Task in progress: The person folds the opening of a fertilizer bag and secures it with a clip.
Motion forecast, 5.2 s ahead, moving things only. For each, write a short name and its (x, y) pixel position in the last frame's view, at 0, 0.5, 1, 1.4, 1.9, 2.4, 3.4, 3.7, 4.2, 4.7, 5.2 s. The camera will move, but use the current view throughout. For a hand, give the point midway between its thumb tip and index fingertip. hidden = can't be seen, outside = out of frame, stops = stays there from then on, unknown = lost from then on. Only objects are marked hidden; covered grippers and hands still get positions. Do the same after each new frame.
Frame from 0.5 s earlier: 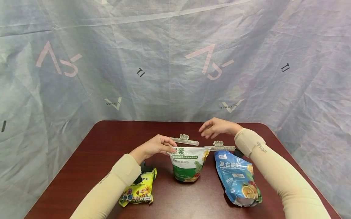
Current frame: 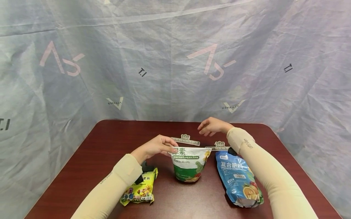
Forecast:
right hand: (199, 132) (194, 134) (190, 135) (186, 136) (183, 137) (182, 139) (183, 140) (184, 139) (183, 139) (184, 138) (190, 137)

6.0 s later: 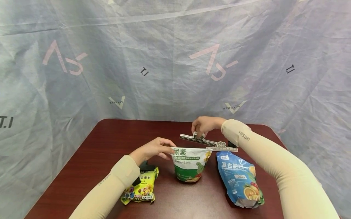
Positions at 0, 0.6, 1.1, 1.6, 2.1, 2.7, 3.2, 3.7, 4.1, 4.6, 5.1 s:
white piano-key clip: (198, 140) (200, 137) (201, 133) (197, 137) (194, 143) (194, 146) (192, 147) (192, 148) stops
right hand: (195, 137) (196, 134) (198, 129) (195, 133) (191, 138) (189, 142) (188, 142) (187, 143) stops

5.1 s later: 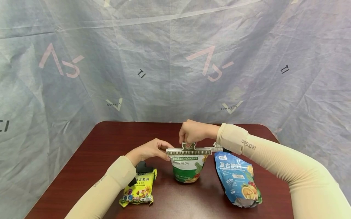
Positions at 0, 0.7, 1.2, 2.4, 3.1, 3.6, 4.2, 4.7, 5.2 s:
right hand: (184, 145) (184, 145) (185, 146) (195, 142) (205, 149) (205, 150) (206, 152) stops

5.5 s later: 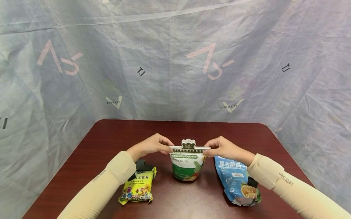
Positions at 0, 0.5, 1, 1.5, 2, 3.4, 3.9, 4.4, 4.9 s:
green and white fertilizer bag: (186, 164) (187, 165) (186, 165) (186, 165) (185, 168) (182, 177) (181, 179) (181, 180) (180, 182)
white piano-key clip: (188, 148) (188, 149) (188, 149) (187, 148) (186, 148) (183, 152) (182, 153) (182, 154) (181, 156)
left hand: (174, 151) (174, 151) (174, 151) (174, 151) (173, 152) (170, 155) stops
right hand: (204, 154) (204, 154) (203, 154) (202, 153) (201, 153) (198, 158) (196, 159) (195, 160) (193, 162)

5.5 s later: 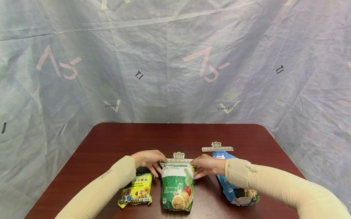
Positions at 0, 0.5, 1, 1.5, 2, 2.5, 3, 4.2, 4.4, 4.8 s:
left hand: (168, 161) (168, 162) (168, 163) (168, 165) (169, 166) (170, 165) (168, 163) (189, 150) (195, 149) (205, 151)
right hand: (190, 165) (190, 165) (192, 164) (191, 164) (189, 165) (191, 164) (193, 163) (223, 147) (227, 148) (234, 150)

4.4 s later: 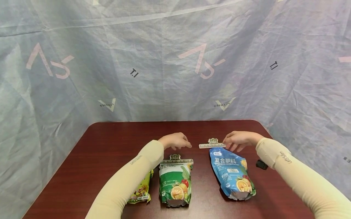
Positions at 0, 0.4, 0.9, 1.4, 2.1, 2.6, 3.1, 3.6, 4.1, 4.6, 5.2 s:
blue fertilizer bag: (231, 173) (231, 173) (231, 173) (231, 173) (234, 170) (233, 170) (234, 170) (232, 169) (230, 167) stops
left hand: (192, 147) (202, 148) (209, 150) (213, 152) (217, 150) (217, 150) (218, 153) (217, 152) (214, 150) stops
right hand: (224, 144) (230, 146) (236, 148) (239, 150) (238, 153) (236, 157) (235, 158) (236, 158) (235, 156) (236, 154) (238, 151)

